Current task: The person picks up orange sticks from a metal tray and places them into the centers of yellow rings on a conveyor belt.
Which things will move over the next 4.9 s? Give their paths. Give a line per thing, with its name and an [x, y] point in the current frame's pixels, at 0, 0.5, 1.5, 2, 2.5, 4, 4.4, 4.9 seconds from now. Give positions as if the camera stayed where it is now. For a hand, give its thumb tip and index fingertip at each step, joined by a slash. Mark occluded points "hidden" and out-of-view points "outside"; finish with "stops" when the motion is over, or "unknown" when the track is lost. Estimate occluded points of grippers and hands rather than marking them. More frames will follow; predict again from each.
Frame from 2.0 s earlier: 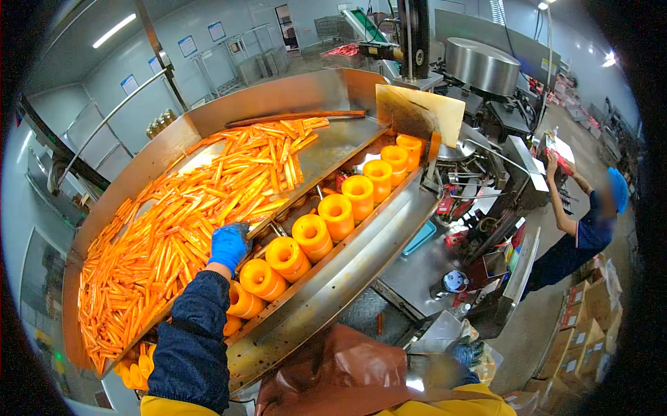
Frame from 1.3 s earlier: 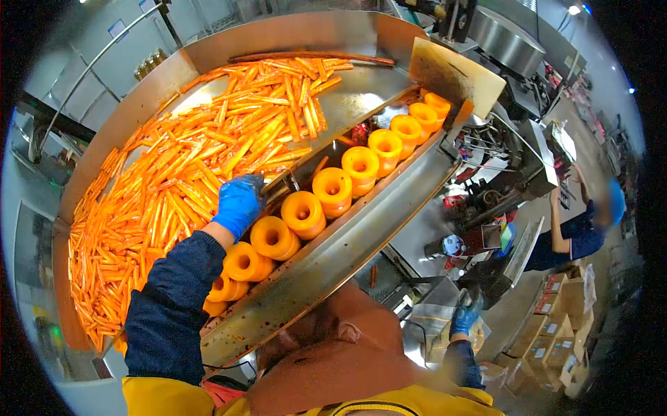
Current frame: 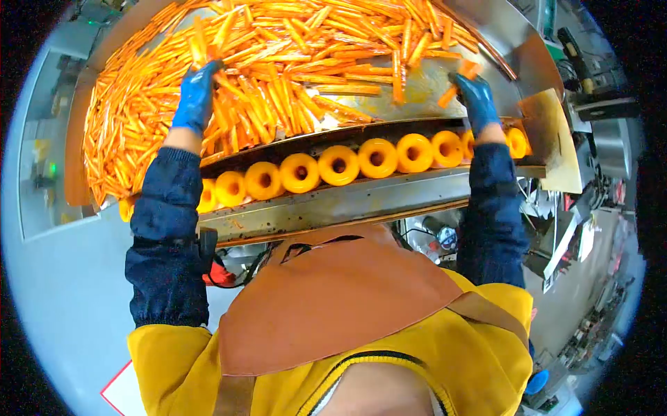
bunch of orange sticks: [206, 50] [173, 176] [186, 205] [192, 203] [168, 207] hidden hidden hidden
bunch of orange sticks: [459, 81] [293, 169] [213, 180] [195, 181] [245, 166] hidden hidden hidden
left hand: [219, 64]/[221, 66] [171, 167]/[179, 162] [187, 223]/[192, 207] [197, 215]/[200, 198] [167, 192]/[169, 183] [167, 197]/[156, 187] [179, 154]/[173, 132] [165, 153]/[157, 136]
right hand: [451, 77]/[450, 83] [285, 173]/[283, 163] [203, 197]/[205, 187] [188, 197]/[194, 185] [231, 175]/[236, 167] [229, 188]/[226, 178] [223, 119]/[234, 82] [254, 73]/[265, 64]

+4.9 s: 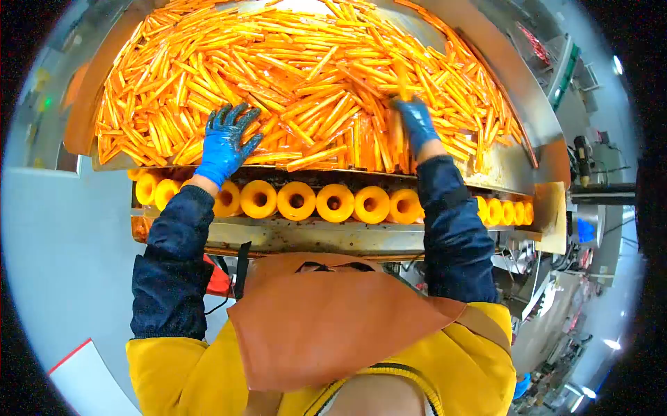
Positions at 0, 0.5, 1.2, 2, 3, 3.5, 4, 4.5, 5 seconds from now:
bunch of orange sticks: [400, 106] [345, 169] [283, 183] [225, 200] hidden hidden hidden hidden hidden
bunch of orange sticks: hidden hidden hidden hidden [257, 185] [223, 194] hidden hidden hidden
bunch of orange sticks: hidden hidden hidden hidden hidden hidden [389, 124] [407, 140] [270, 191]
left hand: [258, 135]/[257, 110] [256, 136]/[256, 112] [211, 137]/[206, 119] [214, 140]/[208, 122] stops
right hand: [390, 102]/[395, 97] [337, 157]/[339, 143] [262, 190]/[262, 178] [238, 201]/[240, 195] [249, 186]/[254, 179] [222, 195]/[224, 178] [373, 136]/[404, 120] [404, 129]/[401, 121] [256, 184]/[258, 170]

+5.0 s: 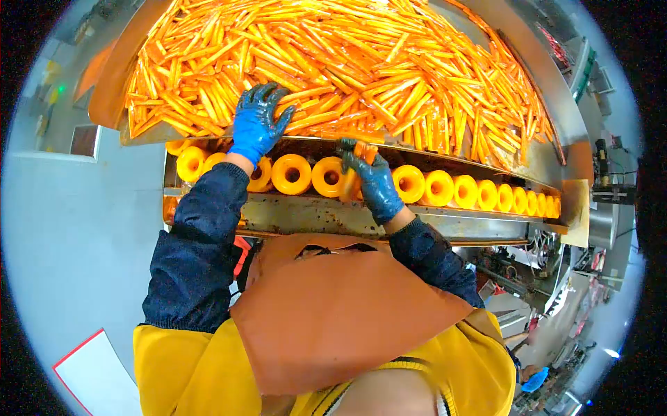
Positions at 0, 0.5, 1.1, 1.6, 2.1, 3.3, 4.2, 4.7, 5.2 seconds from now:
bunch of orange sticks: [356, 166] [330, 163] [354, 169] [351, 162] hidden hidden hidden hidden hidden
bunch of orange sticks: hidden hidden hidden hidden hidden [296, 47] [228, 166] [222, 170] [228, 161]
bunch of orange sticks: hidden hidden hidden hidden hidden [437, 87] [379, 177] [337, 174] [311, 176]
left hand: [292, 108]/[285, 91] [289, 108]/[282, 91] [288, 109]/[282, 91] [290, 109]/[283, 91] [290, 109]/[284, 91] [307, 40]/[292, 15] [216, 145]/[223, 133] [213, 151]/[214, 140] [228, 143]/[231, 132]
right hand: [344, 158]/[342, 144] [326, 166]/[326, 150] [361, 168]/[362, 158] [329, 160]/[329, 151] [375, 111]/[382, 94] [432, 94]/[435, 79] [380, 176]/[376, 158] [329, 173]/[335, 159] [315, 183]/[314, 166]

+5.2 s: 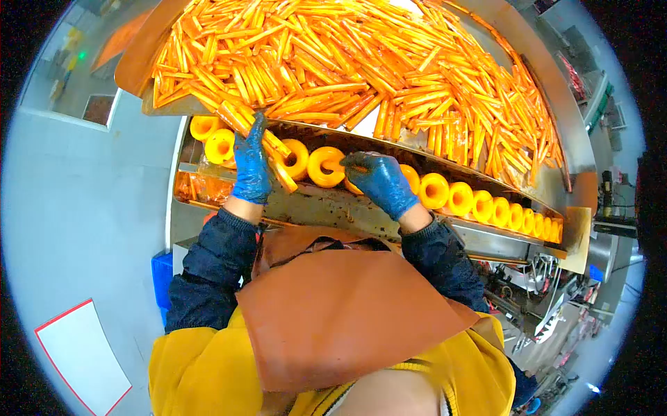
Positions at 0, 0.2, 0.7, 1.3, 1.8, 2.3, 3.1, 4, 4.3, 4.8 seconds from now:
bunch of orange sticks: [258, 140] [281, 146] [258, 132] [265, 137] [247, 133] hidden hidden hidden hidden hidden
bunch of orange sticks: hidden hidden hidden hidden hidden [316, 102] [249, 130] [284, 176] [255, 155] [228, 138]
left hand: [262, 122]/[265, 112] [293, 132]/[290, 123] [279, 123]/[279, 118] [280, 150]/[283, 141] [265, 138]/[264, 127] [322, 106]/[328, 75] [239, 98]/[246, 92] [292, 172]/[289, 159] [255, 132]/[255, 125] [227, 116]/[230, 113]
right hand: [342, 173]/[342, 157] [333, 179]/[340, 155] [320, 173]/[324, 155] [330, 171]/[335, 149] [344, 174]/[350, 155] [446, 122]/[453, 112] [447, 122]/[450, 116] [303, 151]/[302, 145] [315, 165]/[324, 145] [447, 135]/[446, 126]

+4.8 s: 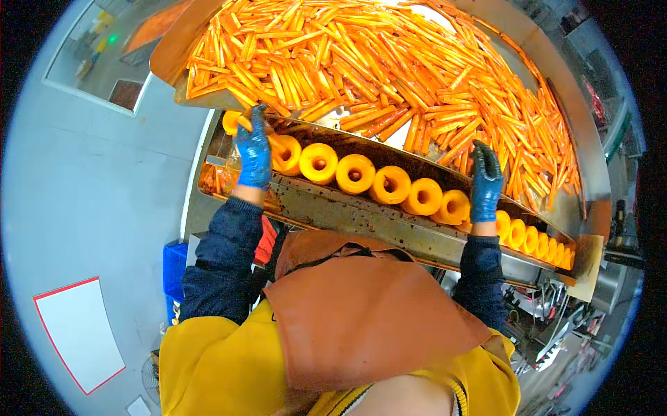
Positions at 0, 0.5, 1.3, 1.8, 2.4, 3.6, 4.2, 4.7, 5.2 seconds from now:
bunch of orange sticks: hidden hidden [395, 106] [302, 129] [308, 181] [315, 196] [286, 158] hidden hidden
left hand: [264, 114]/[267, 111] [263, 127]/[264, 119] [385, 112]/[379, 105] [307, 145]/[314, 141] [320, 197]/[322, 191] [319, 214]/[327, 205] [283, 146]/[285, 134] [265, 121]/[266, 99] [298, 84]/[314, 68]
right hand: [473, 153]/[473, 145] [506, 161]/[508, 156] [501, 158]/[505, 157] [503, 158]/[508, 155] [356, 151]/[355, 149] [310, 178]/[309, 177] [357, 165]/[359, 152] [484, 156]/[485, 146] [502, 165]/[505, 159]

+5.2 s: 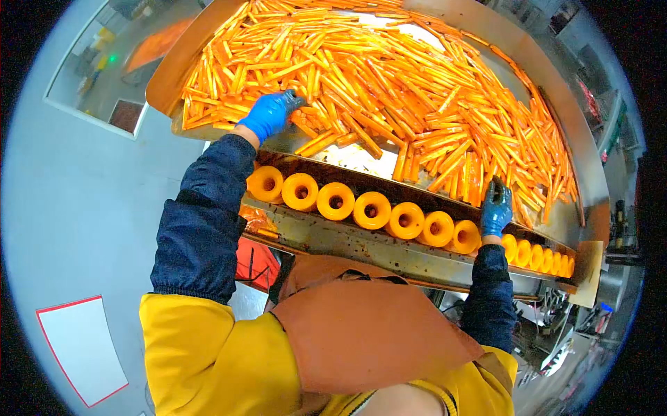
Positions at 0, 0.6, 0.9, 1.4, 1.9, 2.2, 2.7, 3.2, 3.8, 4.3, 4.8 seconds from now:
bunch of orange sticks: [298, 112] [270, 181] [266, 186] [250, 180] [273, 173] [277, 188] [339, 186] [282, 163] hidden hidden hidden
bunch of orange sticks: hidden hidden hidden hidden hidden hidden hidden hidden [341, 125] [286, 158] hidden
left hand: [288, 116]/[303, 100] [275, 173]/[277, 168] [271, 179]/[270, 173] [248, 167]/[247, 155] [273, 168]/[271, 157] [280, 180]/[286, 172] [340, 194]/[345, 184] [306, 162]/[307, 153] [328, 131]/[337, 110] [293, 165]/[296, 151] [345, 152]/[357, 146]

